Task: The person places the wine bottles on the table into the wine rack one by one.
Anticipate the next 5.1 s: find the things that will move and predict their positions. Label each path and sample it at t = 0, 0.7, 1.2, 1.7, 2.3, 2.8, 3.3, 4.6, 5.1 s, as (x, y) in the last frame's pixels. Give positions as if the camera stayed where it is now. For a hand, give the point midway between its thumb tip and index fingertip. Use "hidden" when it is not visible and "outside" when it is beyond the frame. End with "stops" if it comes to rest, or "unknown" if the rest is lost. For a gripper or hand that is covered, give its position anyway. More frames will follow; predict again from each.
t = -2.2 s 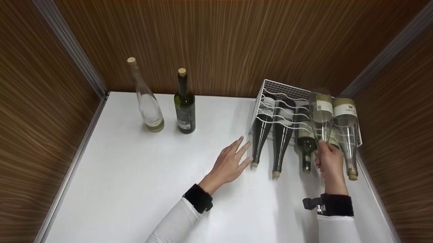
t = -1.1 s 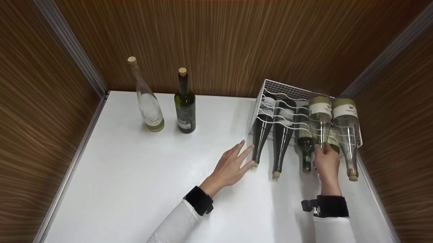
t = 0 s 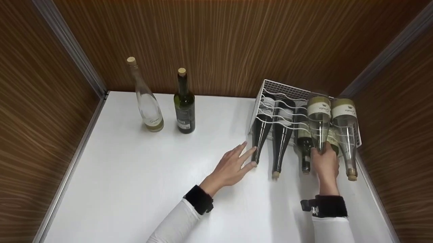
clear wine bottle with white and gold label: (147, 103) (147, 103) (147, 103) (147, 103) (147, 103) (147, 103) (147, 103) (148, 107) (148, 111)
left hand: (259, 153) (249, 150) unknown
right hand: (325, 142) (326, 142) (308, 133) (282, 134) (253, 140) (240, 143) (232, 144) (222, 145) (222, 145)

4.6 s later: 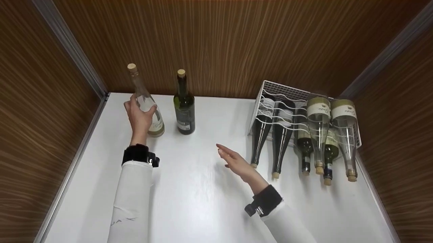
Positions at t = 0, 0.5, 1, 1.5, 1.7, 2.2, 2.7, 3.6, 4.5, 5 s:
clear wine bottle with white and gold label: (147, 108) (148, 112) (154, 118) (161, 126) (169, 133) (177, 140) (182, 145) (188, 148) (196, 151) (206, 149)
left hand: (150, 97) (154, 102) (164, 109) (178, 119) (186, 126) (195, 136) (200, 143) (211, 151) (220, 154) (237, 159)
right hand: (221, 146) (221, 145) (223, 144) (226, 143) (228, 141) (231, 138) (228, 140) (219, 160) (229, 164) (243, 163)

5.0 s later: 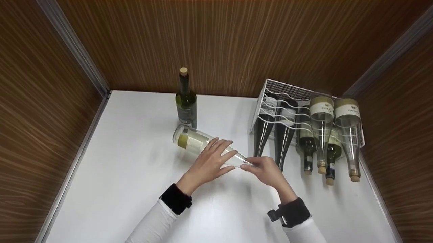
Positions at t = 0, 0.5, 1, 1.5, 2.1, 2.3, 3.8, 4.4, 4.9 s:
clear wine bottle with white and gold label: (208, 147) (225, 136) (240, 125) (250, 118) (267, 116) (273, 114) (297, 115) stops
left hand: (239, 158) (241, 155) (236, 151) (236, 150) (241, 147) unknown
right hand: (245, 162) (258, 158) (264, 153) (271, 150) (283, 151) (287, 149) (299, 140) (295, 139) (294, 142)

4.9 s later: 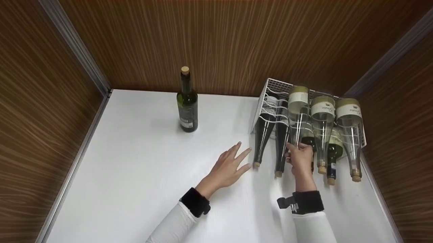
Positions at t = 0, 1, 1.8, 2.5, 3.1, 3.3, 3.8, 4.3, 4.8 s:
right hand: (295, 141) (294, 141) (297, 142) (305, 137) (301, 131) (295, 129) (275, 130) (259, 134) (249, 137)

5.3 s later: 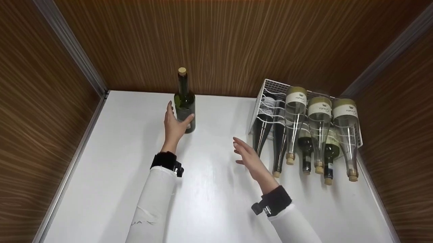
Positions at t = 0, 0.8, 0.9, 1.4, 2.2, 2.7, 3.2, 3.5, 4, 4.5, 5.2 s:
dark green wine bottle with grey label: (185, 105) (185, 105) (185, 105) (185, 105) (196, 109) (204, 117) (206, 123) (207, 127) (209, 131) (213, 132) (216, 133)
right hand: (238, 139) (237, 141) (237, 141) (236, 141) (236, 139) (237, 137) (238, 135) (238, 136) (233, 147) (233, 151) (232, 155)

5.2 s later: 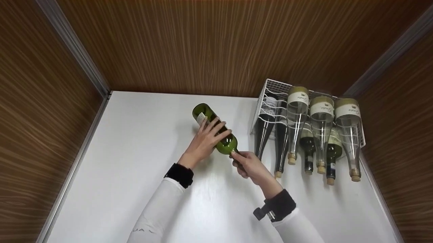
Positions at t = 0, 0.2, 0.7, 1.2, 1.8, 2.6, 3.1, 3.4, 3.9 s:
dark green wine bottle with grey label: (218, 133) (219, 133) (227, 127) (235, 125) (250, 115) (271, 113) stops
left hand: (225, 134) (227, 136) (231, 139) (234, 142) (231, 140) (241, 142) unknown
right hand: (234, 155) (235, 156) (240, 153) (245, 150) (257, 143) (271, 138) (272, 134) (272, 133) (269, 128)

